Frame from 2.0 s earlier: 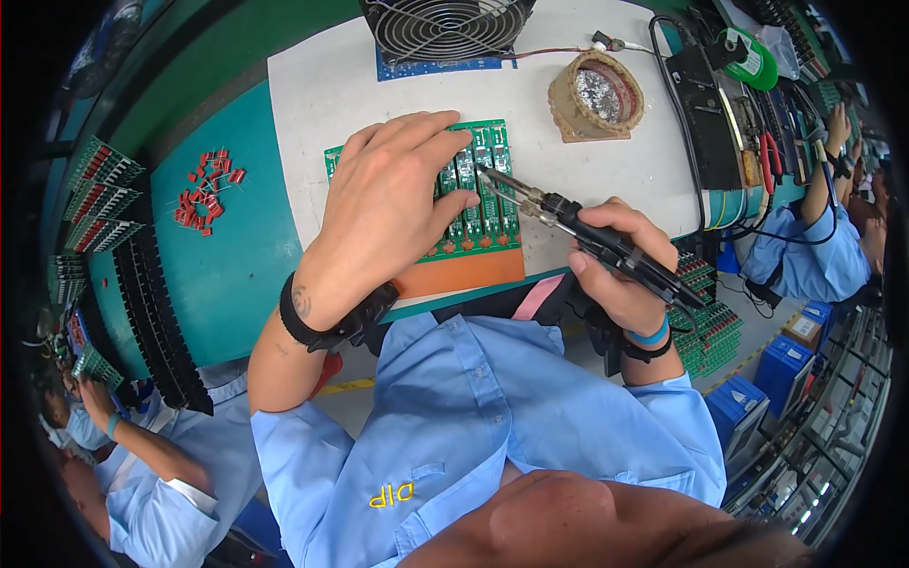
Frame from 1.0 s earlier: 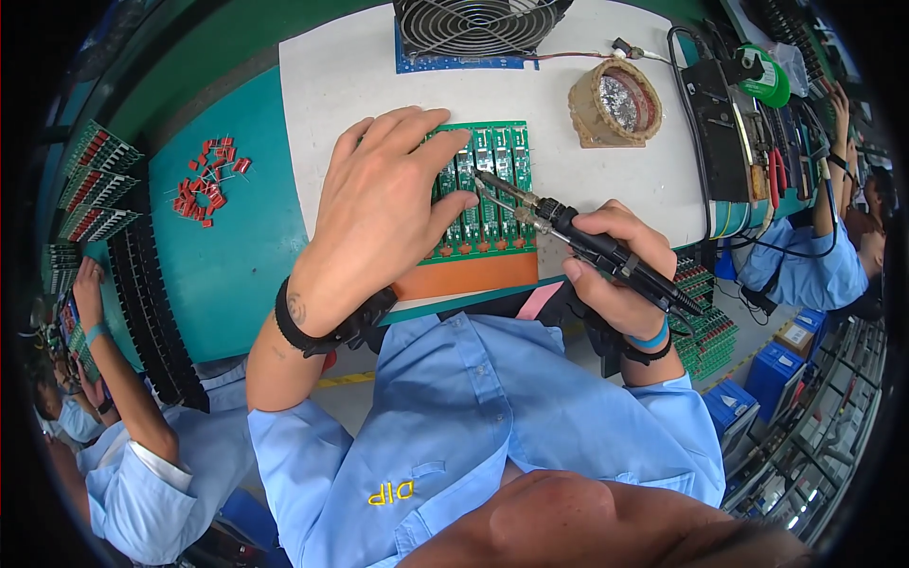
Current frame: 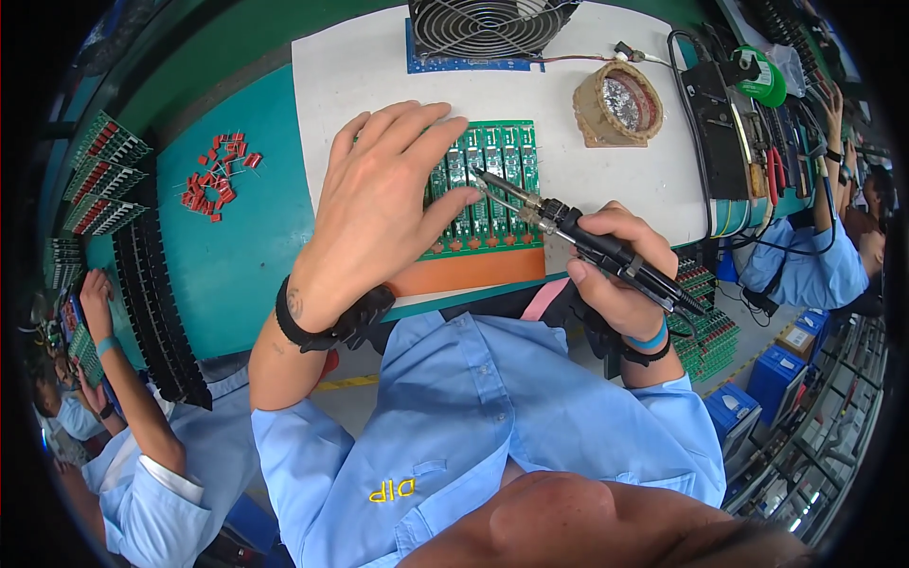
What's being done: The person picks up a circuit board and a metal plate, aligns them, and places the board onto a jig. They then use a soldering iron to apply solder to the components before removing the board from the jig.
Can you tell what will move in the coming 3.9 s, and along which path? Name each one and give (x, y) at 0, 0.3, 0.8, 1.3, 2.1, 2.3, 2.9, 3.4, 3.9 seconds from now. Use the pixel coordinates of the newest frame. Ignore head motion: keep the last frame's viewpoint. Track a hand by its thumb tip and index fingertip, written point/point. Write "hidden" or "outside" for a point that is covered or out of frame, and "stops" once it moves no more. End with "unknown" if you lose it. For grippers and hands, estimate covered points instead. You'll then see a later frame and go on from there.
black soldering iron with solder feeder: (594, 244) (585, 239) (585, 239) (584, 238) (669, 190) (612, 252) (569, 239) stops
right hand: (567, 266)/(580, 220) (558, 259)/(566, 215) (559, 259)/(567, 214) (559, 253)/(565, 212) (635, 212)/(668, 180) (592, 274)/(619, 228) (549, 256)/(555, 217) stops

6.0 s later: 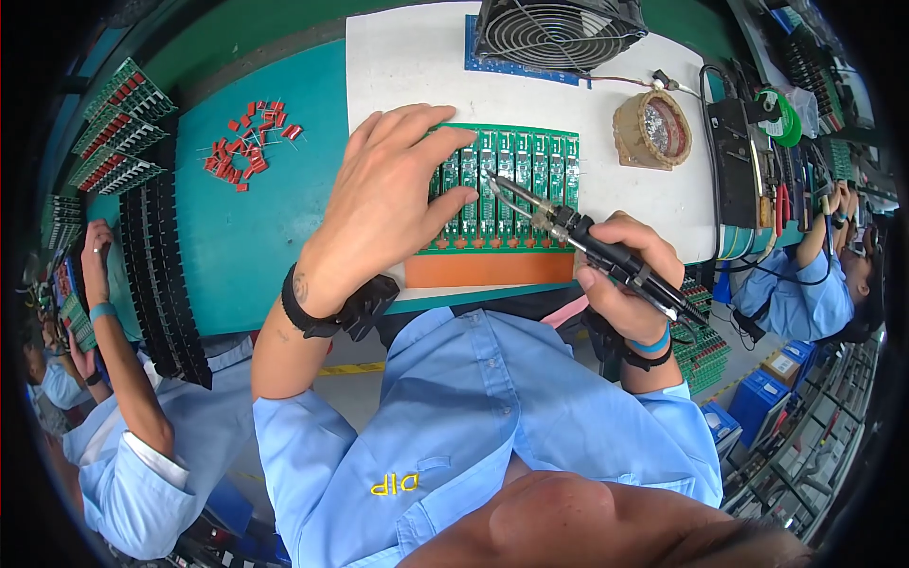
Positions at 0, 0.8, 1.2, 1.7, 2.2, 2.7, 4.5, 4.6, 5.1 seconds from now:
black soldering iron with solder feeder: (599, 251) (575, 240) (576, 242) (584, 247) (558, 236) (557, 236) (545, 231) (546, 231) (712, 239)
right hand: (575, 271)/(591, 228) (553, 259)/(561, 216) (553, 259)/(562, 217) (563, 268)/(575, 224) (539, 257)/(546, 215) (538, 256)/(543, 213) (525, 252)/(530, 209) (525, 254)/(532, 209) (683, 214)/(707, 188)

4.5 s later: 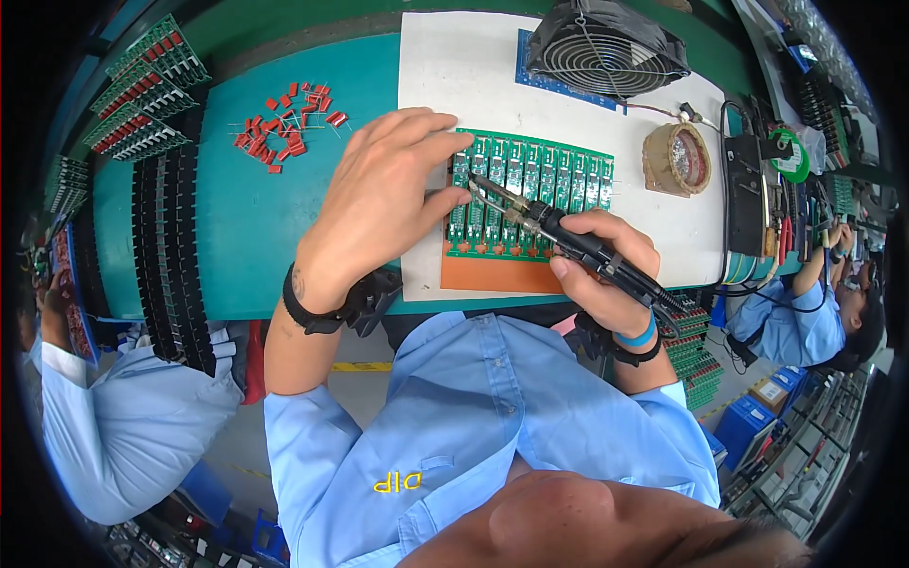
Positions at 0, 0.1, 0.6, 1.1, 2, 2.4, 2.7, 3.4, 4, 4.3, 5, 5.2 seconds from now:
green circuit board panel: hidden (532, 196) (537, 194) (537, 176) (526, 166) (512, 167) (529, 185) (526, 183) (520, 176) (519, 175) (521, 177) (512, 173)
orange backing plate: (525, 234) (525, 234) (525, 234) (526, 225) (506, 207) (484, 199) (500, 213) (494, 203) (495, 197) (493, 196) (495, 196) (484, 192)
black soldering iron with solder feeder: (575, 243) (576, 243) (719, 263) (703, 195) (695, 173) (693, 171) (697, 199) (663, 301) (644, 312) (642, 310) (702, 253) (701, 241)
right hand: (553, 262)/(564, 221) (554, 263)/(566, 221) (695, 238)/(717, 216) (692, 197)/(706, 176) (684, 185)/(697, 166) (682, 181)/(695, 162) (684, 195)/(697, 175) (637, 317)/(662, 282) (623, 322)/(642, 293) (621, 320)/(639, 292) (668, 263)/(696, 236) (671, 239)/(696, 213)

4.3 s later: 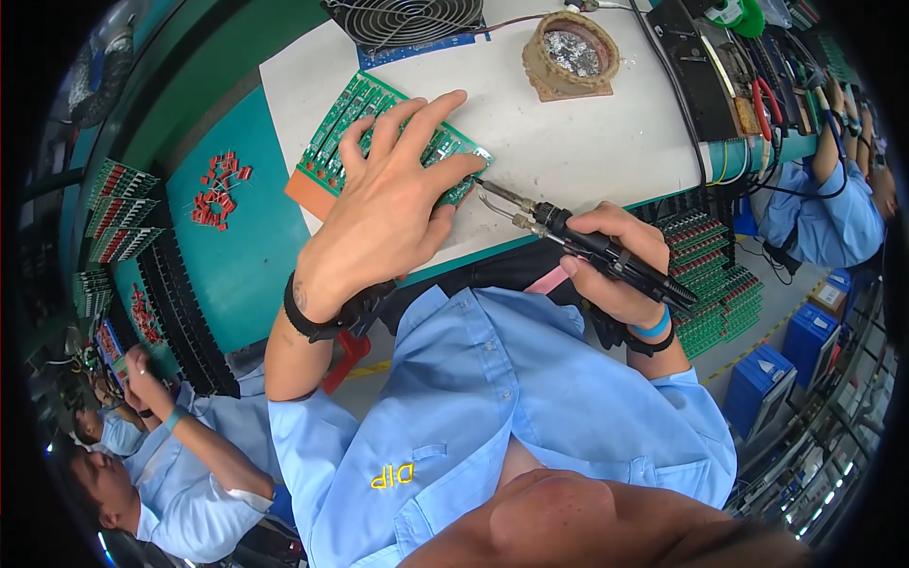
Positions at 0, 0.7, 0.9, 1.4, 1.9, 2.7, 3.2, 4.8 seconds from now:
green circuit board panel: (396, 153) (391, 156) (394, 153) (385, 155) (366, 153) (373, 148) stops
orange backing plate: (376, 183) (371, 184) (376, 181) (360, 179) (340, 170) (350, 166) stops
black soldering iron with solder feeder: (587, 244) (650, 156) (645, 141) (590, 187) (553, 238) (545, 237) (551, 235) (612, 170)
left hand: (436, 209)/(471, 169) (436, 238)/(445, 182) (431, 260)/(423, 221) (405, 252)/(397, 228) (344, 228)/(322, 188) (333, 142)/(307, 104) stops
right hand: (566, 262)/(574, 225) (609, 180)/(635, 137) (604, 152)/(629, 111) (581, 217)/(588, 168) (539, 265)/(534, 223) (531, 258)/(520, 221) (538, 257)/(530, 215) (582, 197)/(596, 147)

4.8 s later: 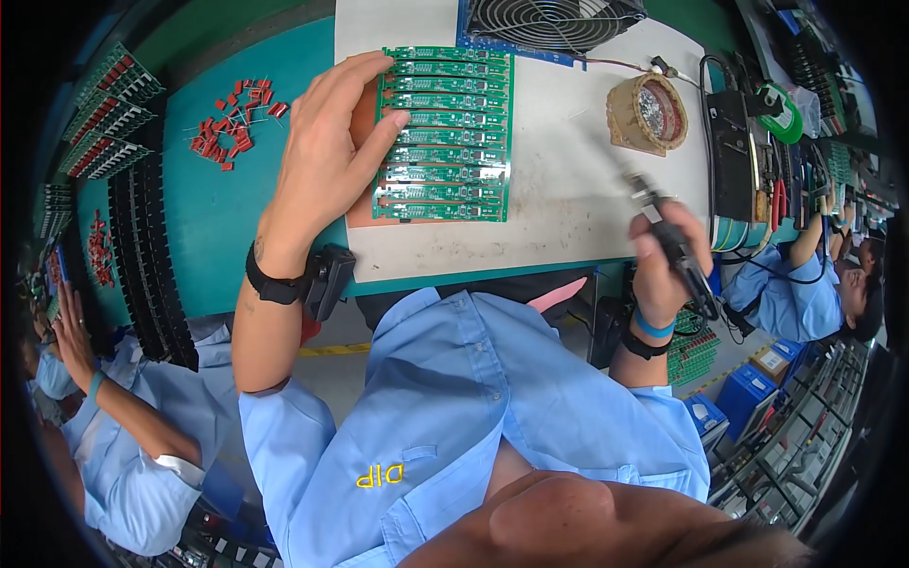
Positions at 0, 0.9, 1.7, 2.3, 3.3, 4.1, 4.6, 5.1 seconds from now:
green circuit board panel: (445, 132) (444, 133) (435, 131) (423, 127) (446, 129) stops
orange backing plate: (409, 143) (409, 143) (401, 139) (384, 127) (412, 140) stops
black soldering iron with solder feeder: (658, 224) (592, 254) (631, 250) (661, 224) (616, 243) (592, 240) stops
left hand: (400, 115)/(389, 62) (398, 117)/(390, 62) (376, 114)/(371, 63) (367, 106)/(361, 56) (401, 90)/(393, 47) stops
right hand: (626, 240)/(649, 200) (576, 271)/(579, 235) (598, 255)/(610, 221) (640, 198)/(662, 171) (600, 269)/(609, 220) (570, 258)/(578, 217) (567, 267)/(576, 221) (575, 264)/(588, 219)

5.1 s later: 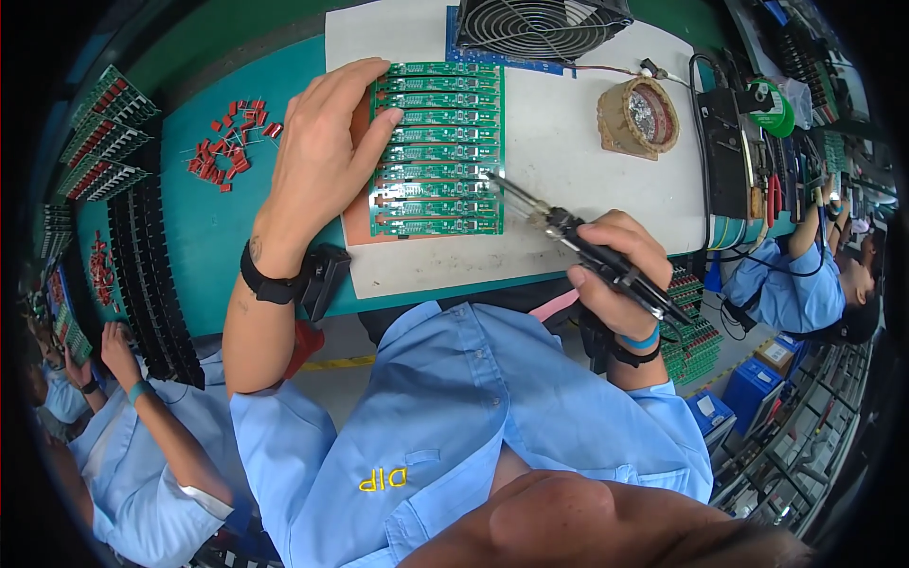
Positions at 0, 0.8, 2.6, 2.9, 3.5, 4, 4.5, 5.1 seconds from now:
black soldering iron with solder feeder: (589, 251) (583, 255) (613, 228) (608, 239) (585, 232) (586, 233) (615, 224) (640, 203)
right hand: (573, 273)/(583, 228) (564, 271)/(574, 231) (595, 254)/(605, 206) (584, 260)/(595, 214) (569, 252)/(571, 209) (567, 254)/(571, 208) (593, 246)/(602, 201) (612, 208)/(641, 169)

